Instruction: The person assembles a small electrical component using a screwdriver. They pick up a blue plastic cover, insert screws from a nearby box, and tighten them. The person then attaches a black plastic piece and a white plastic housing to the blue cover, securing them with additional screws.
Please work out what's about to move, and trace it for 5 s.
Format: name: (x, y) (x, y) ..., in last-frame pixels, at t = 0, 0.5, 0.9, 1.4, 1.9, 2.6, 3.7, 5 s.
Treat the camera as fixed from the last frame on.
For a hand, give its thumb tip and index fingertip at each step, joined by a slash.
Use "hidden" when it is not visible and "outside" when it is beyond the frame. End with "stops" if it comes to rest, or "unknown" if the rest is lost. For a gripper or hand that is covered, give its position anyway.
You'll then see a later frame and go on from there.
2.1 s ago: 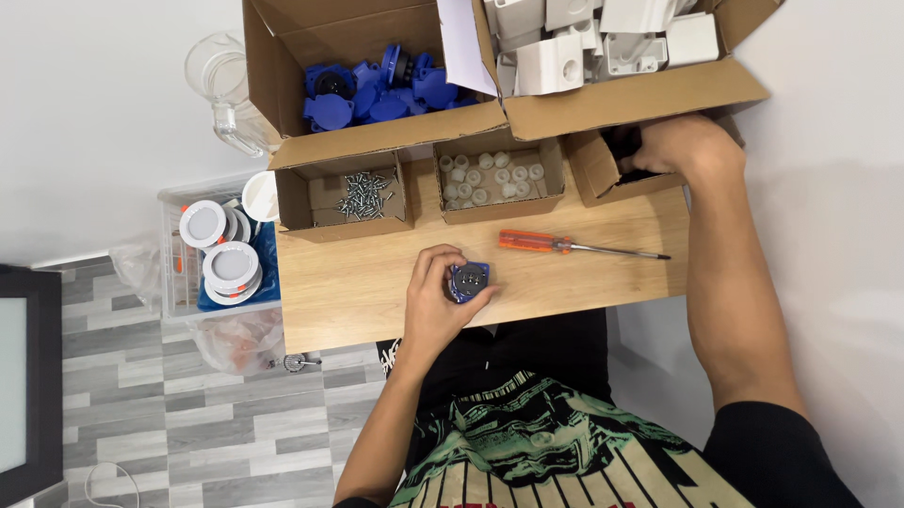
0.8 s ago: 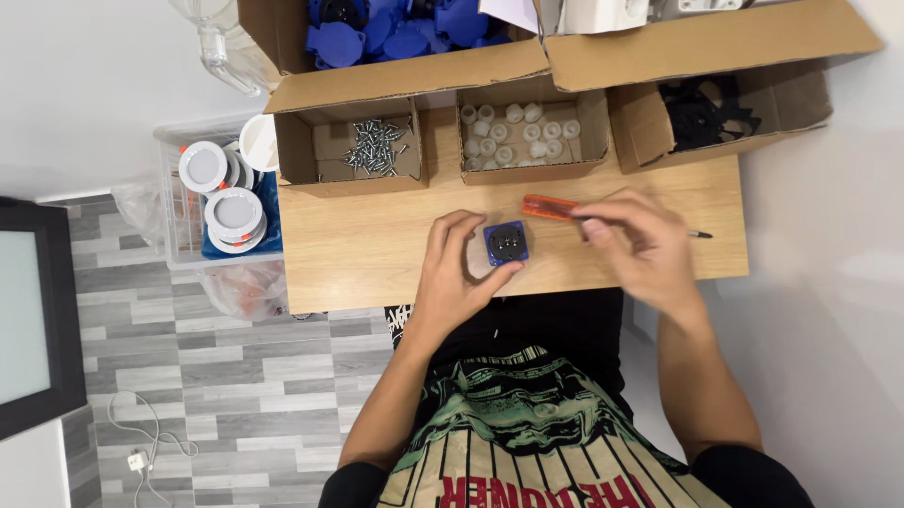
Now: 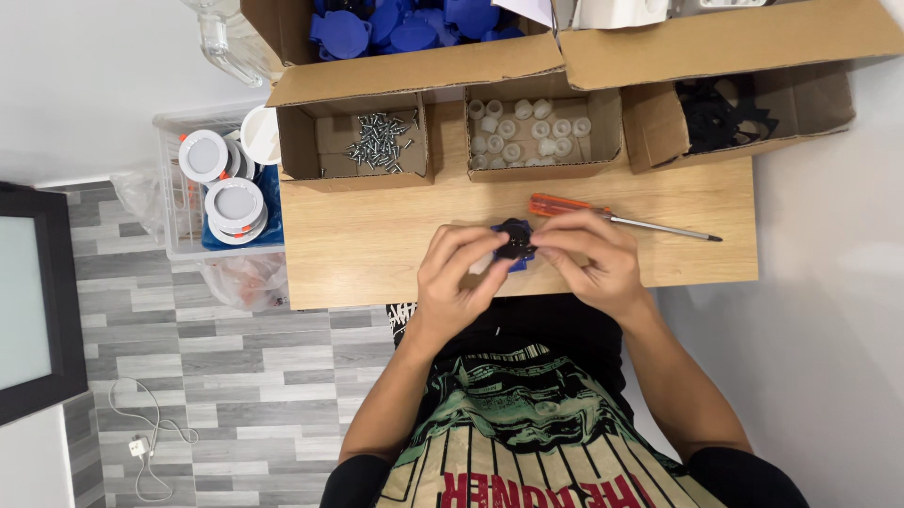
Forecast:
blue socket cover with black core: (514, 244) (515, 245) (515, 242) (513, 244) (513, 245) (513, 249) (507, 253) (503, 260)
black square gasket: (514, 237) (515, 235) (514, 234) (513, 237) (513, 238) (513, 243) (507, 253) (504, 256)
left hand: (508, 253)/(510, 239) (499, 242)/(507, 240) (503, 246)/(508, 241) (501, 250)/(504, 245) (501, 252)/(504, 245) (498, 259)/(501, 254) (511, 278)/(491, 270) (484, 253)/(490, 241)
right hand: (531, 243)/(529, 239) (528, 249)/(530, 234) (531, 244)/(525, 242) (532, 244)/(528, 247) (529, 244)/(524, 245) (531, 255)/(525, 258) (527, 272)/(523, 267) (520, 251)/(511, 243)

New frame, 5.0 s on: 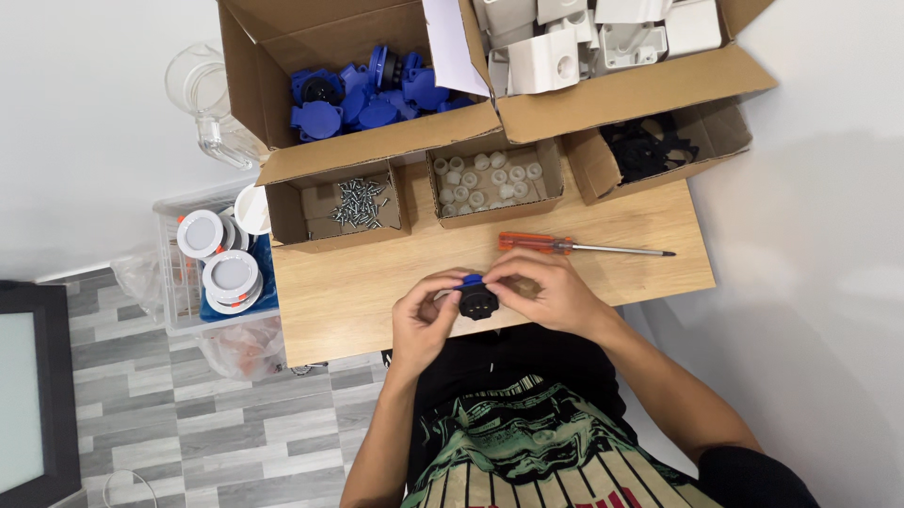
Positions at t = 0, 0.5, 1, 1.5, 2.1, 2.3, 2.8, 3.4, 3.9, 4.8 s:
blue socket cover with black core: (477, 296) (438, 308) (429, 311) (417, 298) (412, 294) (413, 292) (412, 295) (448, 292) (467, 295) (466, 295)
black square gasket: (477, 292) (438, 308) (429, 311) (419, 298) (415, 293) (415, 290) (413, 293) hidden hidden hidden
white plastic housing: (544, 62) (544, 62) (588, 67) (500, 279) (470, 295) (471, 296) (467, 293) (474, 293) (468, 295) (464, 295)
left hand: (460, 292)/(464, 280) (422, 286)/(430, 289) (416, 333)/(427, 284) (422, 330)/(400, 259) (432, 326)/(405, 266) (438, 323)/(401, 256) (410, 322)/(397, 273) (463, 313)/(441, 269) (474, 316)/(463, 272) (477, 321)/(466, 282)
right hand: (490, 286)/(481, 279) (541, 88)/(559, 13) (568, 103)/(618, 81) (501, 310)/(496, 251) (475, 318)/(464, 268) (475, 319)/(465, 269) (473, 317)/(464, 267) (471, 316)/(465, 265) (476, 316)/(465, 263) (488, 293)/(463, 265)

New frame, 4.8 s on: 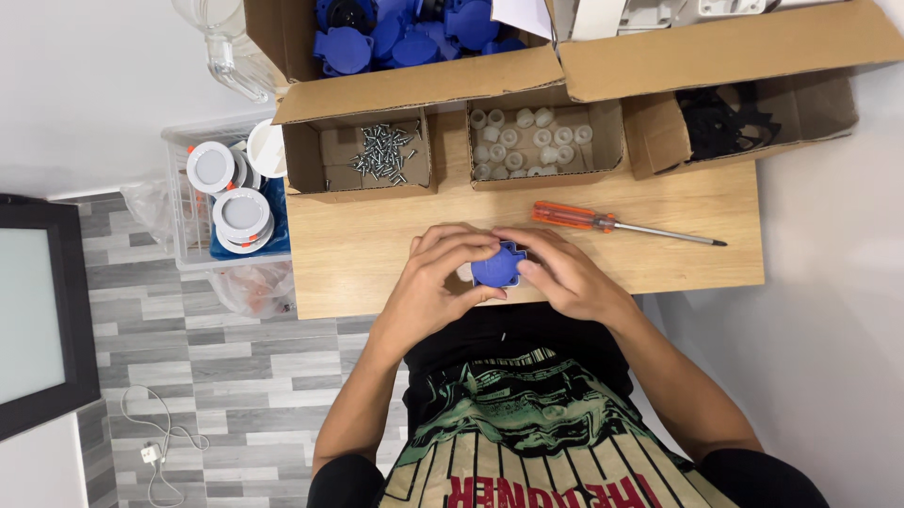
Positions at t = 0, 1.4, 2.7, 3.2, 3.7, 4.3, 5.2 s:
blue socket cover with black core: (497, 265) (502, 262) (495, 261) (490, 263) (486, 267) (498, 287) (490, 267)
left hand: (506, 294)/(500, 252) (519, 283)/(513, 245) (513, 281)/(504, 240) (511, 284)/(498, 241) (507, 281)/(490, 253) (508, 286)/(514, 284) (510, 285)/(497, 252)
right hand: (521, 266)/(496, 231) (547, 148)/(538, 151) (537, 261)/(528, 243) (535, 261)/(526, 259) (521, 254)/(523, 243) (526, 237)/(543, 271) (546, 238)/(552, 209)

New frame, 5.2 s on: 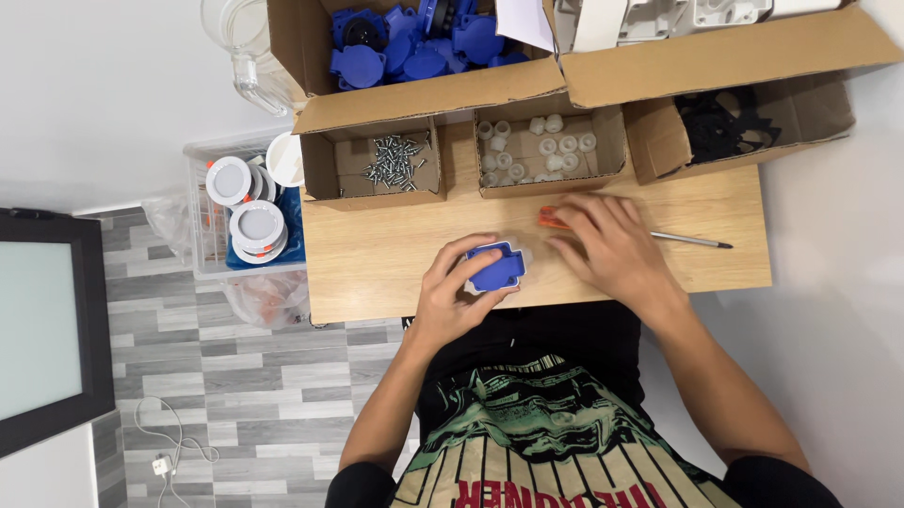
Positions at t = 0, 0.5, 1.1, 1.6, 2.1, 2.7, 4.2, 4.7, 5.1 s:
blue socket cover with black core: (494, 267) (501, 272) (504, 262) (502, 255) (504, 257) (504, 257) (506, 257) (514, 259) (513, 261)
white plastic housing: (494, 268) (498, 275) (502, 265) (501, 258) (503, 260) (503, 260) (506, 267) (513, 270) (511, 272)
orange-handled screwdriver: (610, 227) (633, 227) (457, 154) (437, 150) (574, 164) (662, 229) (598, 201) (554, 213) (561, 204)
small silver screw: hidden hidden hidden (411, 174) (420, 171) (477, 241) (530, 254) stops
left hand: (514, 285)/(501, 252) (520, 295)/(508, 255) (514, 288)/(513, 249) (513, 279)/(515, 246) (468, 271)/(458, 243) (489, 243)/(478, 231) (546, 287)/(516, 221) (553, 287)/(525, 222) (548, 281)/(526, 228)
right hand: (549, 240)/(555, 212) (609, 249)/(609, 196) (460, 168)/(465, 132) (431, 162)/(438, 126) (627, 166)/(689, 138) (754, 233)/(795, 201) (617, 193)/(669, 92) (566, 217)/(549, 134) (517, 199)/(545, 124)

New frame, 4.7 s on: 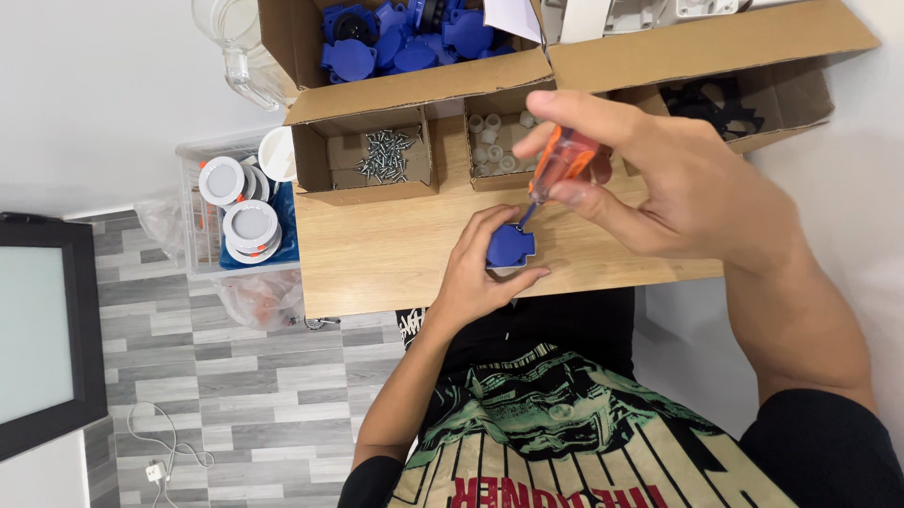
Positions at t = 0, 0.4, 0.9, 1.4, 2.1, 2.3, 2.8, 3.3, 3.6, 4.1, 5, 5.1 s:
orange-handled screwdriver: (545, 188) (552, 181) (546, 191) (543, 181) (535, 190) (540, 196) (539, 194) (524, 203) (535, 199) (530, 206) stops
right hand: (558, 194)/(539, 108) (510, 179)/(535, 101) (578, 191)/(508, 100) (488, 195)/(530, 115) (494, 210)/(517, 139) (488, 214)/(520, 153) (511, 215)/(512, 134) (555, 199)/(484, 155) (514, 212)/(513, 153) (560, 206)/(488, 159) (547, 212)/(494, 173) (528, 214)/(503, 161)

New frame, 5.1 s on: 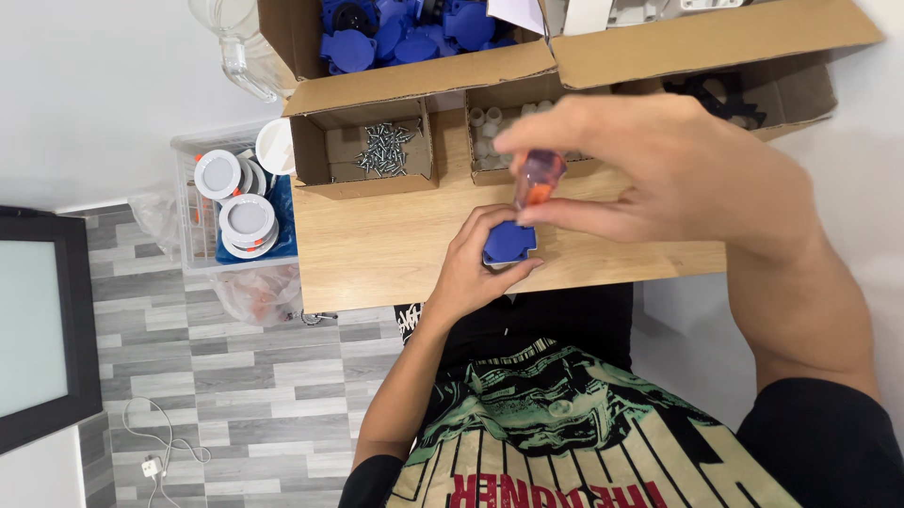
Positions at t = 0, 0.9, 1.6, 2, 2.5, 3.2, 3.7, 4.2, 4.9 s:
orange-handled screwdriver: (530, 200) (536, 208) (534, 202) (456, 128) (424, 125) (572, 152) (623, 202) (631, 208) (622, 219)
small silver screw: hidden hidden hidden hidden hidden (420, 168) (455, 217) (458, 222) (466, 225)
left hand: (539, 264)/(518, 215) (541, 264)/(520, 216) (545, 264)/(513, 218) (545, 266)/(516, 219) (542, 266)/(515, 219) (470, 241)/(455, 207) (466, 223)/(462, 207) (468, 225)/(464, 214) (471, 229)/(470, 216)
right hand: (530, 208)/(505, 154) (555, 226)/(514, 193) (505, 234)/(539, 179) (488, 166)/(508, 106) (439, 143)/(433, 105) (632, 156)/(701, 121) (695, 203)/(751, 172) (703, 216)/(762, 182) (693, 234)/(718, 216)

